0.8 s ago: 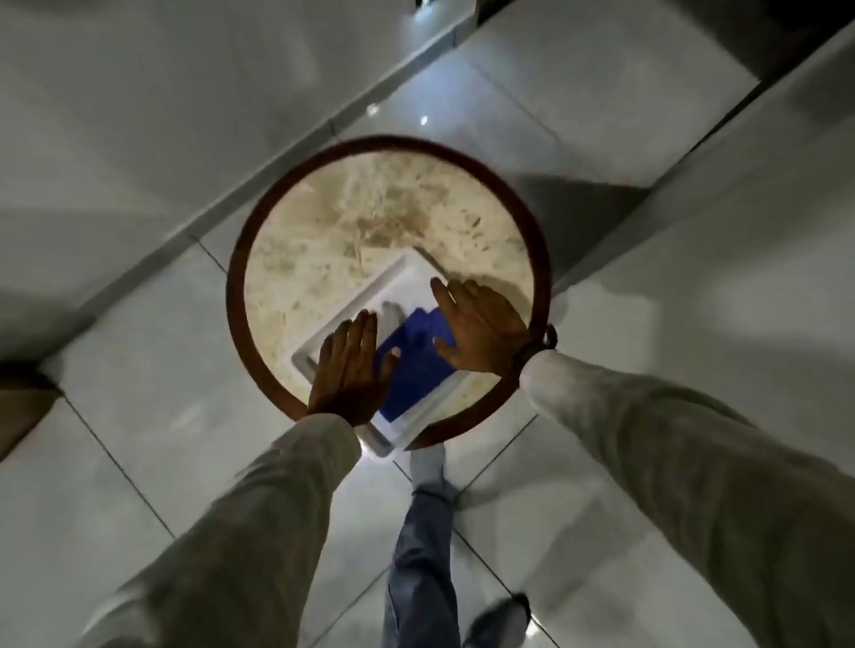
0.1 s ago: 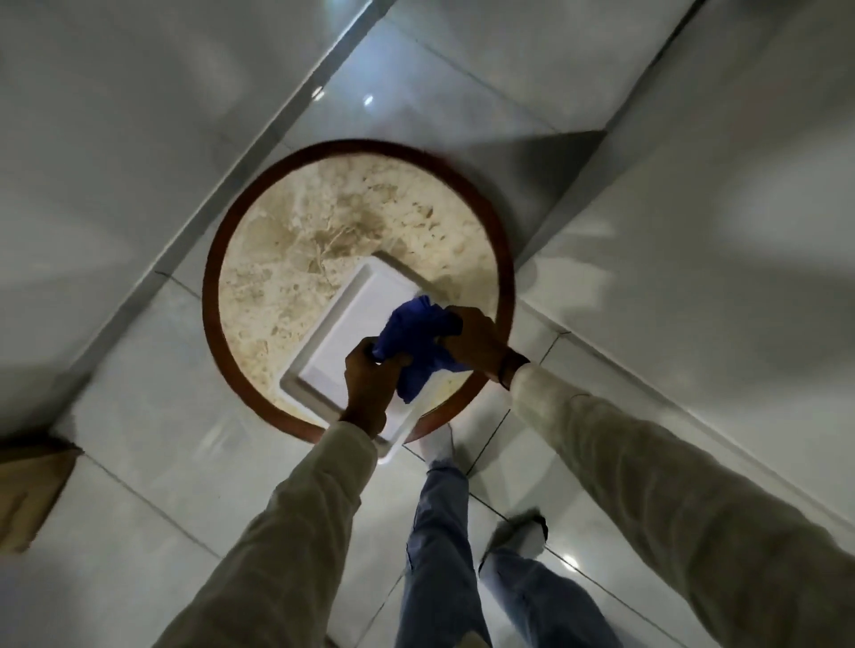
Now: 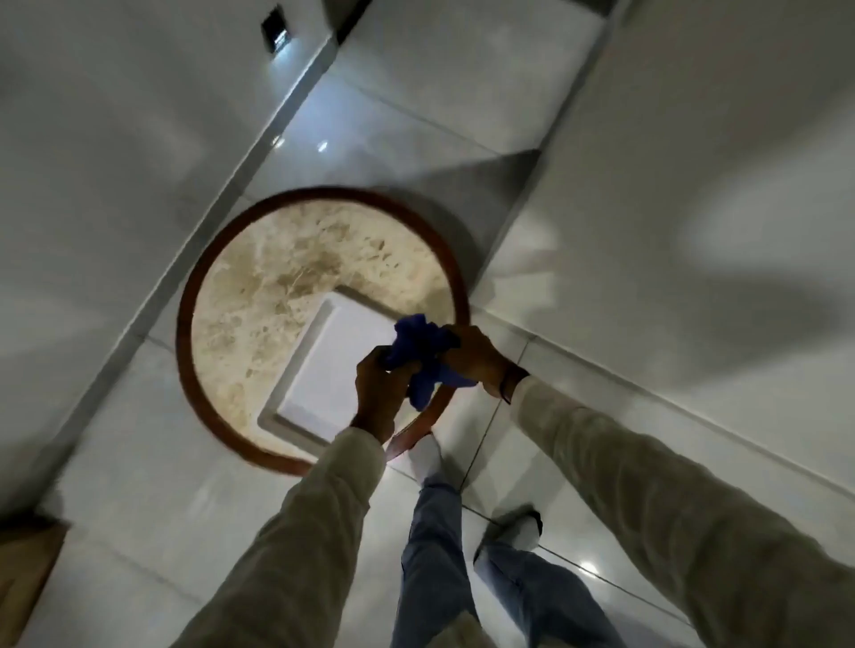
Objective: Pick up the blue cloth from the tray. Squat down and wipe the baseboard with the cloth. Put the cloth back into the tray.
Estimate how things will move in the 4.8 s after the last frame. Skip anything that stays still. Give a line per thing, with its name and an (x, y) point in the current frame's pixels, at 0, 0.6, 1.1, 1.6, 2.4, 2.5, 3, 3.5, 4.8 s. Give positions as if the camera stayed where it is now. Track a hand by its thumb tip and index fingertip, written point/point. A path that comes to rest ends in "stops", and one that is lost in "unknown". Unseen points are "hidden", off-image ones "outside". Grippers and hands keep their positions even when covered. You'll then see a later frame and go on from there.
blue cloth: (423, 355) (729, 473) (627, 421) (581, 366) (593, 372) (617, 384) (598, 374) (556, 352) (533, 388)
left hand: (415, 374)/(412, 363) (710, 423)/(686, 415) (633, 391)/(654, 382) (630, 371)/(658, 381) (632, 373)/(660, 384) (632, 373)/(660, 383) (630, 372)/(659, 383) (624, 368)/(653, 379) (482, 407)/(503, 394)
right hand: (443, 353)/(442, 355) (732, 483)/(724, 467) (619, 422)/(630, 417) (572, 363)/(574, 357) (589, 372)/(597, 371) (607, 384)/(617, 386) (597, 378)/(597, 374) (555, 353)/(553, 349) (584, 386)/(571, 372)

